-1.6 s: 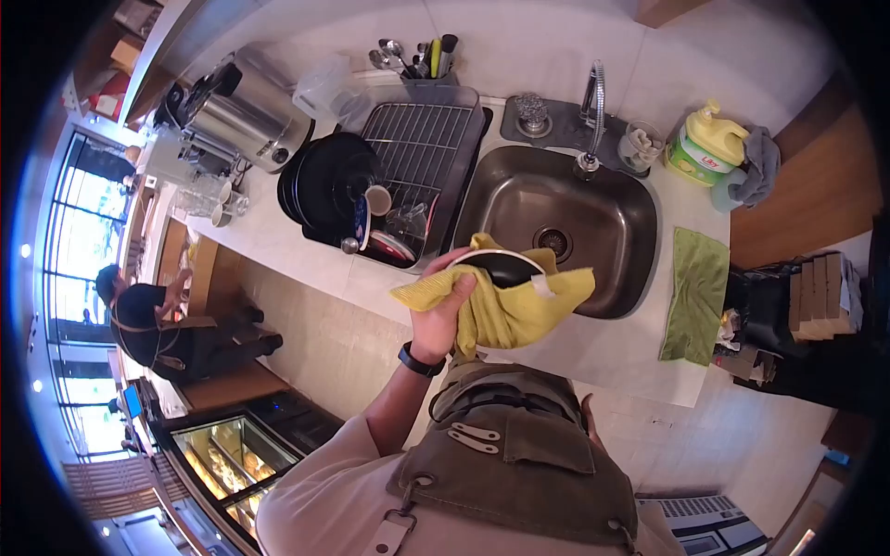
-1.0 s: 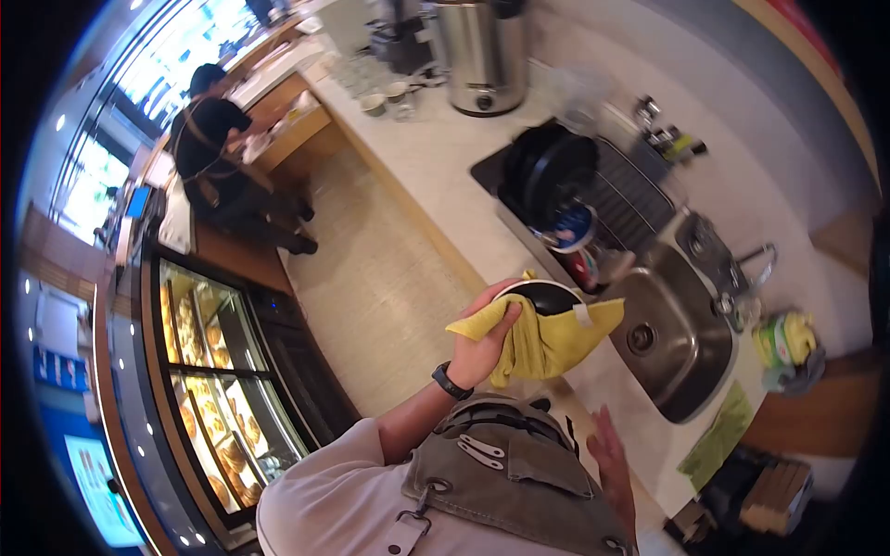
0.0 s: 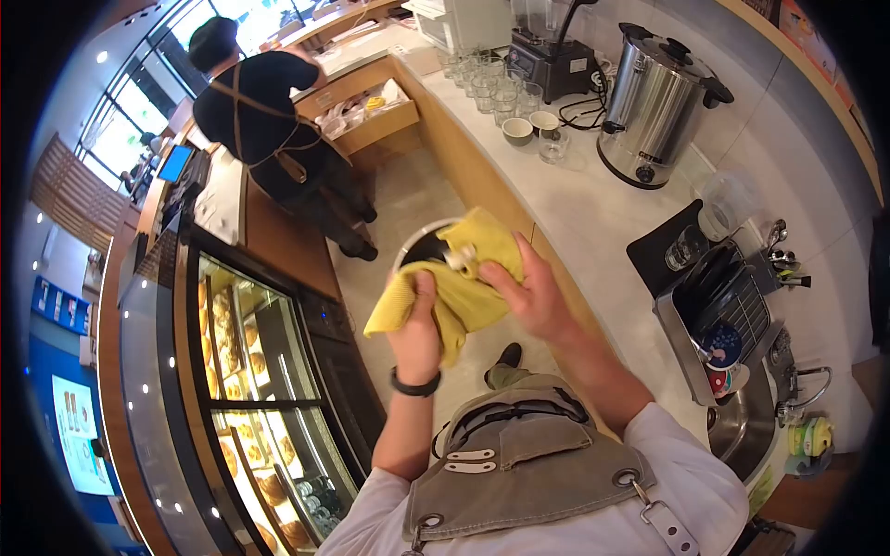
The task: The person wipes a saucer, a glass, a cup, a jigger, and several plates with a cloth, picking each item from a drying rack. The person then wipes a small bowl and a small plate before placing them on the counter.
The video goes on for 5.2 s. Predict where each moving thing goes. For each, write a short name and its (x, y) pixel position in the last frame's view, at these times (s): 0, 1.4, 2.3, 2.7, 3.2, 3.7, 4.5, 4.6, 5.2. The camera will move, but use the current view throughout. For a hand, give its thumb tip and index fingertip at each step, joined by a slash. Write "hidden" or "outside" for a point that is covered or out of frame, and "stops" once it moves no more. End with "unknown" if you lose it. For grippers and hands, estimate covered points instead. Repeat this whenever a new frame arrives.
yellow cloth: (452, 285) (575, 239) (614, 238) (680, 337) (682, 420) (690, 440) (824, 333) (821, 314) (787, 213)
black saucer with white rim: (434, 253) (598, 187) stops
clear glass saucer: hidden hidden hidden hidden hidden (725, 311) (818, 298) (832, 295) (784, 192)
left hand: (419, 272)/(428, 265) (590, 167)/(586, 167) (596, 226)/(612, 222) (668, 308)/(687, 305) (763, 346)/(759, 336) (743, 302)/(740, 296) (836, 311)/(845, 308) (837, 281)/(843, 276) (755, 202)/(761, 188)
right hand: (482, 270)/(479, 248) (576, 246)/(583, 249) (604, 237)/(621, 240) (678, 357)/(687, 373) (693, 410)/(683, 400) (684, 435)/(676, 423) (828, 331)/(830, 326) (833, 315)/(836, 312) (796, 228)/(813, 234)

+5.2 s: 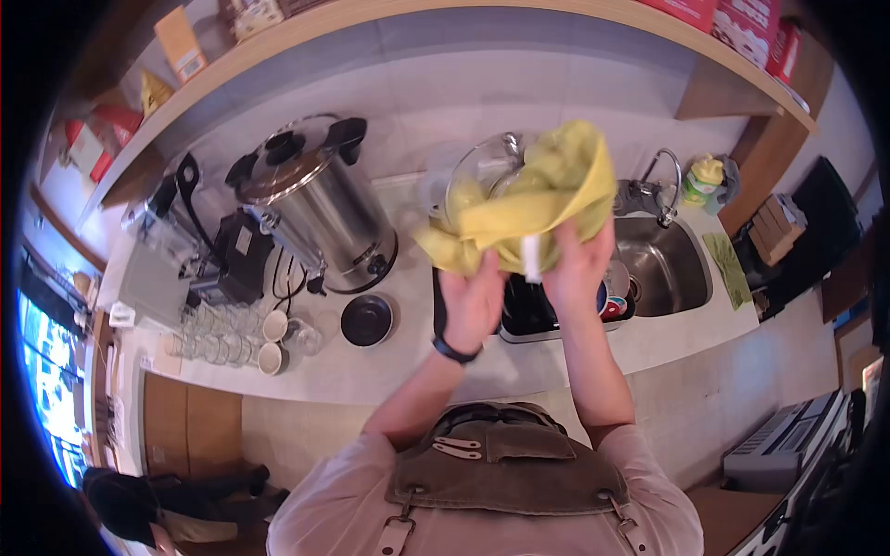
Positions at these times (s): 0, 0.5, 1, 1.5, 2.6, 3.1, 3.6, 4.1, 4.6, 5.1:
yellow cloth: (528, 206) (448, 222) (441, 234) (462, 240) (484, 228) (470, 230) (469, 219) (445, 253) (421, 273) (398, 311)
clear glass saucer: (503, 188) (460, 191) (451, 201) (479, 218) (503, 210) (488, 201) (480, 176) (464, 224) (432, 226) (376, 314)
left hand: (489, 249)/(476, 212) (389, 210)/(390, 191) (417, 213)/(402, 182) (451, 222)/(437, 182) (471, 224)/(447, 184) (455, 214)/(447, 169) (409, 182)/(410, 150) (395, 198)/(409, 166) (346, 260)/(343, 226) (293, 315)/(310, 297)
right hand: (554, 212)/(574, 179) (477, 231)/(506, 188) (466, 253)/(487, 205) (487, 254)/(517, 196) (492, 233)/(520, 200) (492, 240)/(505, 194) (503, 237)/(515, 206) (491, 286)/(488, 259) (451, 293)/(459, 265) (385, 303)/(391, 283)

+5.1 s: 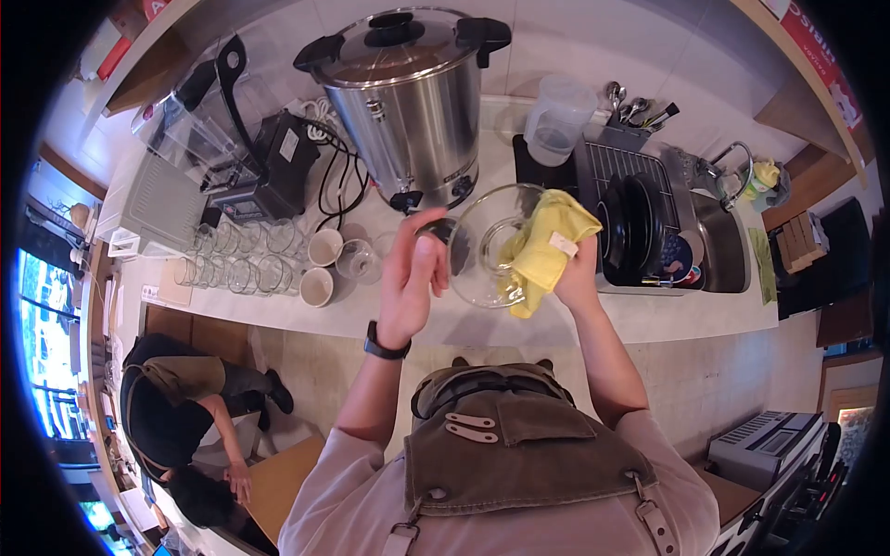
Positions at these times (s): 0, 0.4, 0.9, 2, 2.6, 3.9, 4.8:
yellow cloth: (551, 247) (533, 261) (521, 280) (481, 315) (514, 324) (707, 325) (748, 338)
black saucer with white rim: (437, 239) (437, 239) (437, 239) (421, 256) (440, 250) stops
clear glass saucer: (505, 246) (498, 245) (522, 260) (468, 271) (446, 257) stops
left hand: (426, 239)/(442, 216) (439, 235)/(462, 221) (470, 264)/(482, 243) (401, 276)/(397, 271) (417, 265)/(414, 258) (681, 328)/(676, 320) (699, 257)/(706, 253)
right hand: (537, 236)/(544, 213) (531, 252)/(538, 234) (528, 291)/(524, 268) (490, 283)/(485, 282) (532, 301)/(526, 297) (733, 338)/(728, 333) (761, 341)/(758, 319)

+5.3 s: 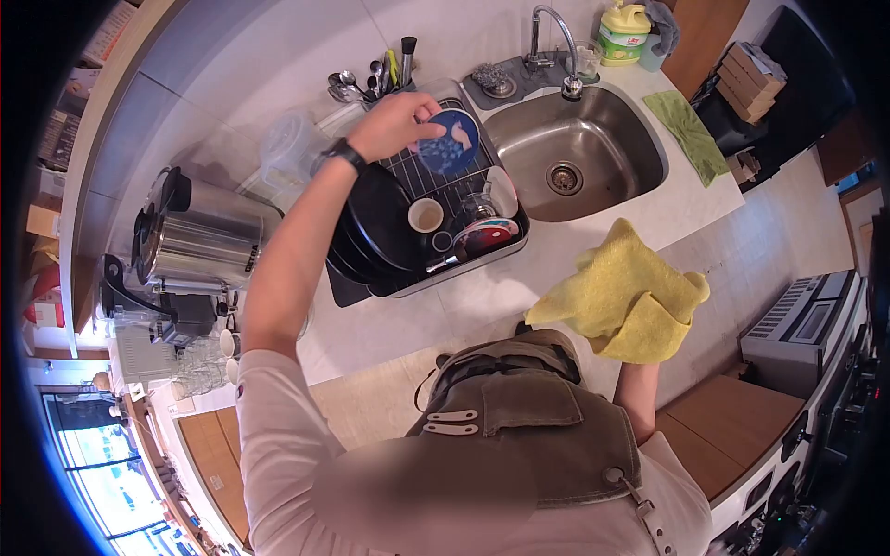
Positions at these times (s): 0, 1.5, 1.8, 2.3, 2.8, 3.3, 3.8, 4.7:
yellow cloth: (622, 296) (594, 221) (519, 251) (386, 324) (295, 434) (266, 529) (235, 508) (178, 456)
clear glass cup: (477, 208) (553, 187) (449, 231) (401, 262) (279, 389) (258, 496) (236, 488) (192, 445)
left hand: (444, 129)/(438, 120) (522, 218)/(564, 198) (464, 269)/(400, 232) (437, 361)/(408, 331) (288, 441)/(267, 424) (264, 518)/(250, 519) (236, 512)/(228, 505) (174, 458)/(168, 443)
right hand: (650, 291)/(650, 249) (575, 219)/(569, 167) (475, 278)/(473, 214) (459, 336)/(455, 292) (302, 438)/(289, 409) (275, 529)/(259, 524) (242, 504)/(233, 502) (195, 465)/(180, 456)

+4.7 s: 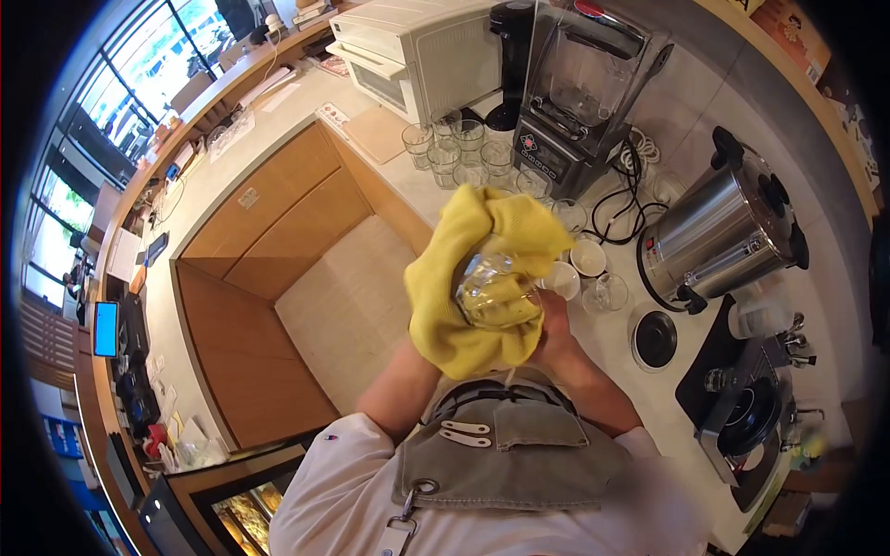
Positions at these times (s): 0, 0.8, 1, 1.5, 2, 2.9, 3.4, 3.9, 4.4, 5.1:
yellow cloth: (480, 278) (453, 270) (453, 287) (454, 293) (430, 303) (480, 352) (591, 402) (662, 420) (685, 456) (708, 444)
clear glass cup: (494, 289) (472, 275) (491, 295) (502, 283) (488, 293) (539, 338) (629, 389) (667, 436) (689, 443) (704, 431)
left hand: (474, 272)/(473, 226) (433, 233)/(448, 213) (458, 266)/(462, 246) (446, 298)/(463, 255) (441, 286)/(495, 281) (488, 379)/(505, 345) (580, 400)/(595, 378) (681, 425)/(693, 405) (684, 444)/(684, 437) (707, 442)/(716, 424)
right hand: (490, 334)/(492, 290) (454, 307)/(461, 275) (461, 320)/(465, 287) (464, 343)/(476, 324) (472, 346)/(465, 329) (487, 368)/(508, 344) (611, 421)/(623, 401) (646, 457)/(662, 444) (687, 481)/(695, 473) (681, 466)/(704, 446)

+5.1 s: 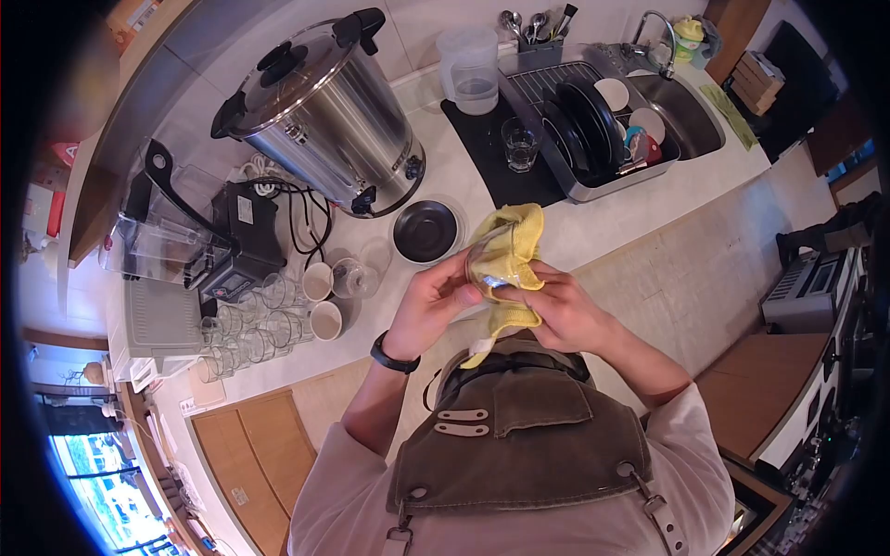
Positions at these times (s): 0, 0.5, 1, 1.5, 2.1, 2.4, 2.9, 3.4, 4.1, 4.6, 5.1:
yellow cloth: (508, 271) (509, 273) (481, 298) (488, 321) (448, 313) (477, 325) (503, 344) (666, 334) (732, 199) (734, 136) (741, 109)
clear glass cup: (496, 261) (482, 272) (478, 287) (481, 308) (407, 314) (401, 304) (401, 295) stops
left hand: (481, 292)/(488, 247) (439, 256)/(487, 285) (455, 315)/(471, 257) (471, 339)/(464, 283) (421, 339)/(375, 302) (418, 319)/(368, 296) (446, 357)/(404, 327) (645, 335)/(645, 314) (724, 141)/(723, 142) (709, 131)/(707, 129) (715, 99)/(712, 102)
right hand: (521, 316)/(496, 288) (524, 320)/(490, 299) (512, 337)/(462, 310) (509, 350)/(478, 324) (471, 332)/(472, 317) (501, 337)/(505, 328) (536, 366)/(534, 358) (695, 332)/(691, 327) (742, 217)/(728, 201) (745, 121)/(724, 105) (757, 102)/(742, 86)

